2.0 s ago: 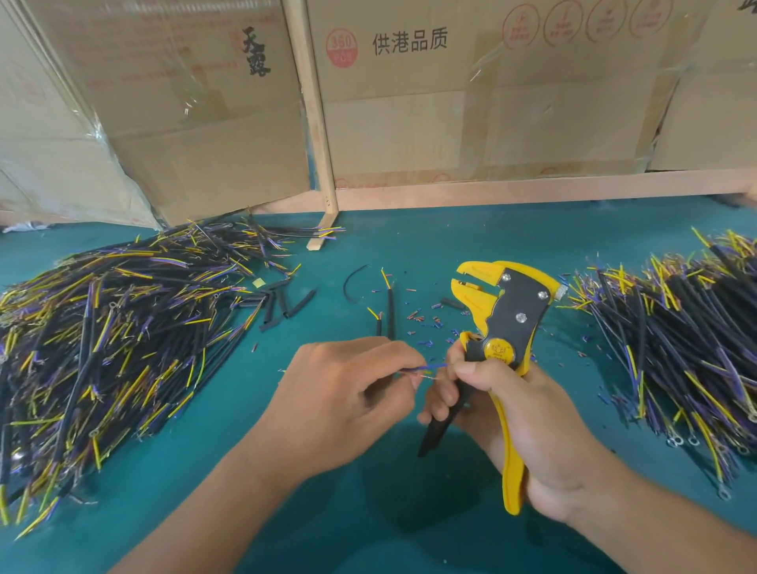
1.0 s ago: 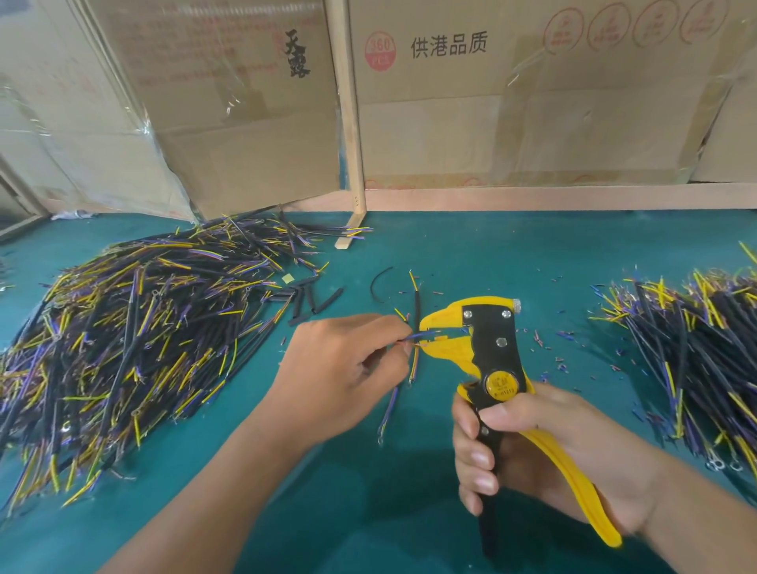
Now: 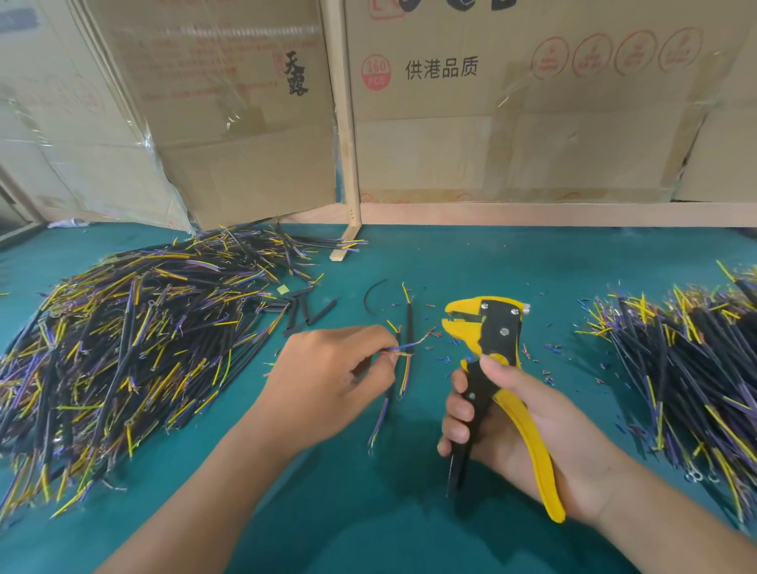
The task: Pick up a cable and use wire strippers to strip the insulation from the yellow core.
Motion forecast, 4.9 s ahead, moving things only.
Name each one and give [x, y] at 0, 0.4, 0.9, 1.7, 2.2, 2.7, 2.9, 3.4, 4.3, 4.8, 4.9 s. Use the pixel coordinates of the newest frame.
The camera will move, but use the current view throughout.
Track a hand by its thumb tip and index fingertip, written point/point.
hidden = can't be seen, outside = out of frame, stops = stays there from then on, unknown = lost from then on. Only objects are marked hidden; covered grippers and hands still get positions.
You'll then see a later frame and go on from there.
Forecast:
yellow and black wire stripper: [494, 373] [498, 367] [490, 374] [492, 378] [509, 388] [500, 383] [495, 361] stops
black cable with colored cores: [373, 360] [369, 345] [385, 359] [370, 360] [517, 358] hidden hidden hidden hidden hidden hidden
black cable with colored cores: hidden hidden hidden hidden hidden hidden hidden hidden [261, 309] [408, 350] [406, 348]
left hand: [387, 349]/[384, 362] [391, 331]/[386, 341] [418, 347]/[367, 369] [408, 341]/[360, 376] [566, 282]/[584, 330] [563, 269]/[545, 292] [349, 268]/[352, 275] [248, 345]/[229, 340] [242, 318]/[241, 315] [418, 341]/[408, 342] [416, 339]/[404, 340]
right hand: [467, 360]/[449, 391] [468, 358]/[460, 382] [458, 374]/[446, 400] [468, 386]/[455, 412] [469, 357]/[468, 377] [466, 357]/[463, 376] stops

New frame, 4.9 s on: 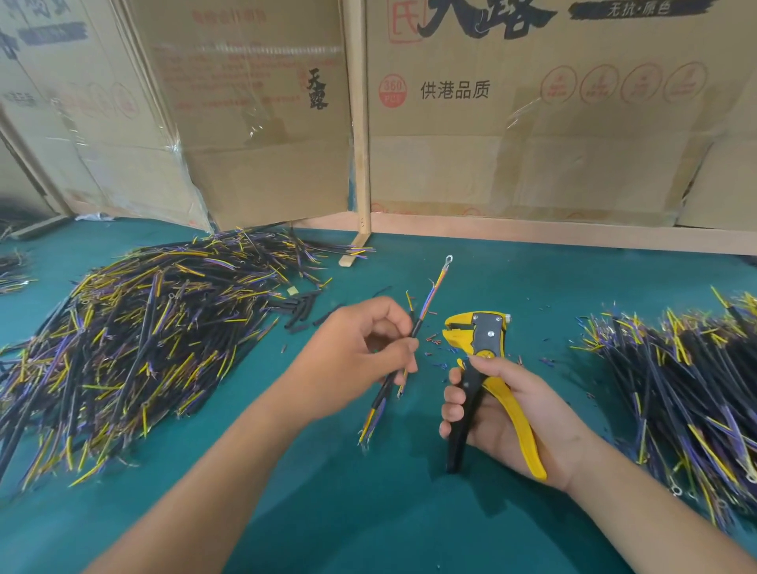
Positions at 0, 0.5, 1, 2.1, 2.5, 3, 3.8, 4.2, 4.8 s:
yellow and black wire stripper: [484, 367] [482, 367] [481, 367] [481, 366] [485, 365] [502, 366] [503, 367] [508, 369] [510, 367]
black cable with colored cores: [405, 352] [385, 335] [346, 319] [383, 330] [386, 329] [417, 350] [441, 364] [449, 365] [439, 345]
left hand: [415, 343]/[403, 343] [377, 304]/[404, 293] [374, 288]/[375, 335] [395, 310]/[402, 304] [397, 318]/[412, 319] [419, 351]/[432, 351] [422, 371]/[452, 362] [427, 370]/[455, 363] [414, 354]/[440, 346]
right hand: [461, 360]/[452, 382] [460, 360]/[449, 381] [456, 362]/[447, 384] [457, 361]/[446, 382] [458, 364]/[448, 381] [468, 362]/[453, 371] [458, 370]/[455, 377] [462, 372]/[467, 384] [466, 370]/[468, 379]

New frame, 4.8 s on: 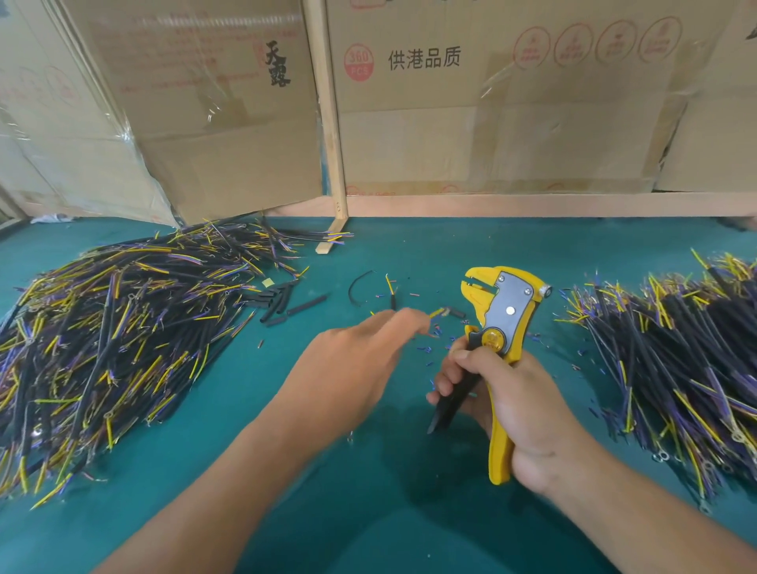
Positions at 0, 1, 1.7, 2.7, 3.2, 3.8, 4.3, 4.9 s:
yellow and black wire stripper: [493, 346] [467, 369] [468, 373] [475, 356] [464, 364] [463, 363] [457, 375] [468, 380]
black cable with colored cores: [419, 328] [377, 314] [376, 322] [358, 320] [352, 322] [362, 317] [370, 317] [378, 325]
left hand: [394, 340]/[419, 329] [387, 316]/[398, 307] [392, 318]/[397, 311] [389, 308]/[383, 309] [382, 301]/[392, 316] [378, 306]/[389, 316] [388, 307]/[401, 315] [398, 314]/[409, 314]
right hand: [449, 352]/[451, 361] [430, 398]/[428, 405] [424, 377]/[433, 417] [450, 344]/[424, 372] [435, 365]/[414, 389] [433, 368]/[413, 390] [421, 381]/[406, 406] [425, 375]/[423, 414]

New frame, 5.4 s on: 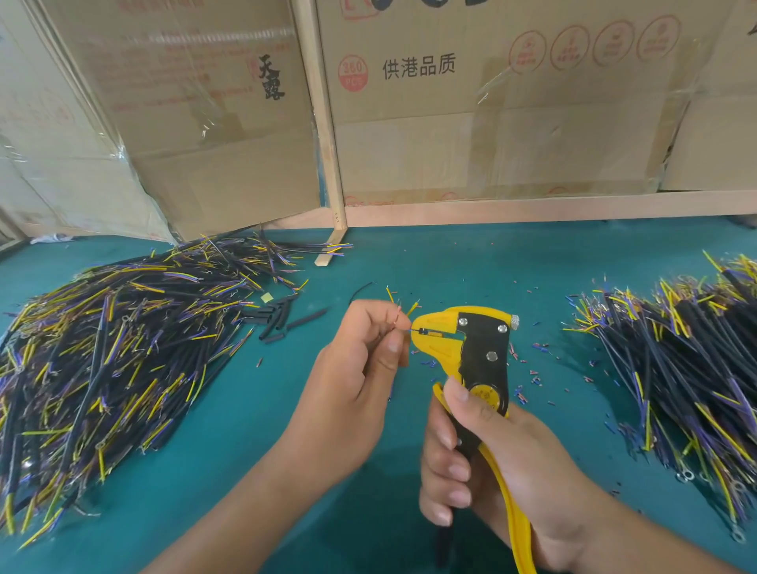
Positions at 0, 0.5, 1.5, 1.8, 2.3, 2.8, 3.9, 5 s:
yellow and black wire stripper: [483, 402] [475, 382] [493, 375] [498, 381] [456, 364] [443, 372] [440, 373] [453, 380]
black cable with colored cores: [378, 343] [368, 331] [538, 345] hidden hidden hidden hidden hidden
black cable with colored cores: hidden hidden hidden hidden hidden hidden [228, 373] [399, 412]
left hand: [401, 332]/[410, 335] [383, 324]/[391, 329] [518, 256]/[524, 285] [588, 228]/[567, 267] [239, 323]/[243, 328] [211, 365]/[198, 360] [242, 345]/[229, 361] [431, 395]/[413, 405]
right hand: [438, 388]/[445, 449] [452, 374]/[418, 406] [464, 345]/[444, 362] [462, 350]/[441, 347] [447, 355]/[425, 358] [444, 364]/[404, 367] [444, 368]/[399, 369] [430, 402]/[401, 383]

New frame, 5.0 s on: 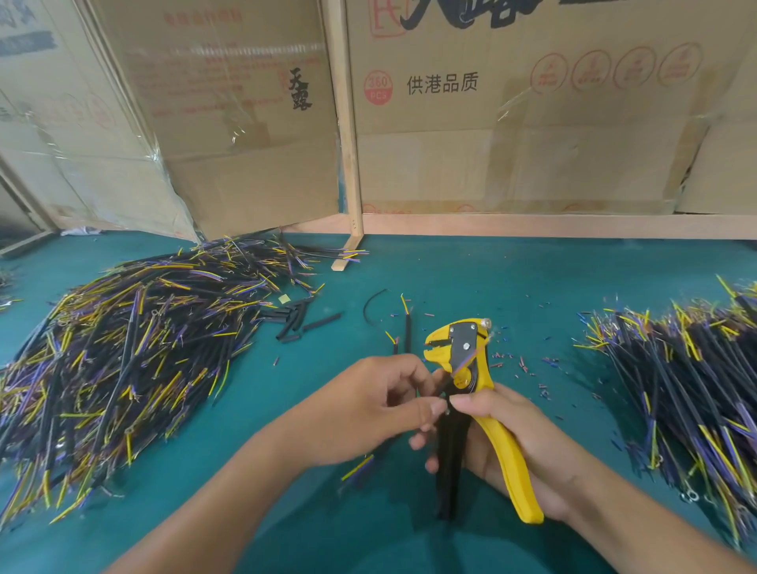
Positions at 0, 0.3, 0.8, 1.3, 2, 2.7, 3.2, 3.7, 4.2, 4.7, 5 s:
yellow and black wire stripper: [465, 388] [464, 384] [466, 382] [464, 382] [484, 376] [493, 373] [500, 369] [485, 389] [479, 381] [475, 383] [471, 386]
black cable with colored cores: [412, 417] [382, 333] [396, 312] [391, 316] [398, 376] [400, 383] [391, 376] [409, 383] [319, 349] [337, 341] [328, 337]
left hand: [443, 401]/[425, 410] [391, 338]/[413, 337] [389, 335]/[386, 268] [396, 333]/[406, 330] [419, 379]/[415, 389] [427, 387]/[407, 405] [418, 381]/[403, 401] [460, 404]/[441, 395] [353, 344]/[336, 366] [362, 324]/[378, 306] [355, 312]/[367, 325]
right hand: [442, 408]/[414, 389] [445, 397]/[418, 383] [447, 390]/[422, 379] [446, 391]/[417, 381] [457, 373]/[442, 367] [457, 374]/[449, 356] [461, 372]/[457, 352] [444, 384]/[433, 377] [457, 363]/[422, 352] [452, 393]/[420, 370] [448, 395]/[414, 376]

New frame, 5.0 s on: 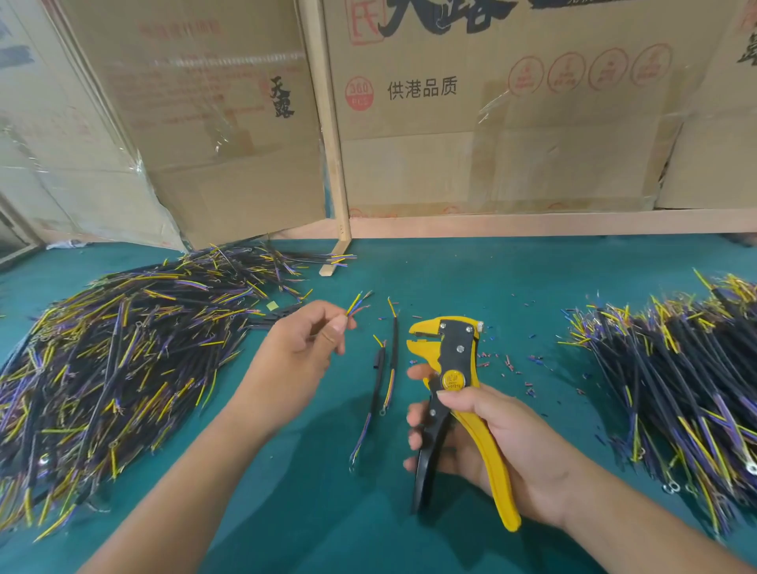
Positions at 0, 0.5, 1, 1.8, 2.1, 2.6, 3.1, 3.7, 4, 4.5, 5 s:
yellow and black wire stripper: [454, 387] [450, 393] [452, 398] [451, 409] [451, 412] [456, 415] [466, 404] [468, 386] [467, 377] [462, 384] [463, 386]
black cable with colored cores: [312, 343] [315, 362] [350, 361] [352, 379] [362, 375] [359, 379] [367, 371] [353, 352] stops
left hand: [339, 317]/[352, 330] [346, 321]/[350, 312] [366, 334]/[359, 354] [376, 331]/[366, 360] [382, 334]/[371, 362] [383, 332]/[375, 362] [376, 330]/[379, 358] [375, 334]/[378, 337] [373, 336]/[378, 333] [369, 335]/[374, 331] [368, 336]/[359, 347]
right hand: [431, 397]/[398, 378] [429, 403]/[393, 387] [421, 414]/[389, 402] [415, 433]/[390, 424] [416, 435]/[389, 428] [416, 426]/[386, 434] [420, 401]/[400, 421] [440, 396]/[414, 378] [444, 411]/[417, 355] [440, 400]/[403, 368] [438, 405]/[403, 371]

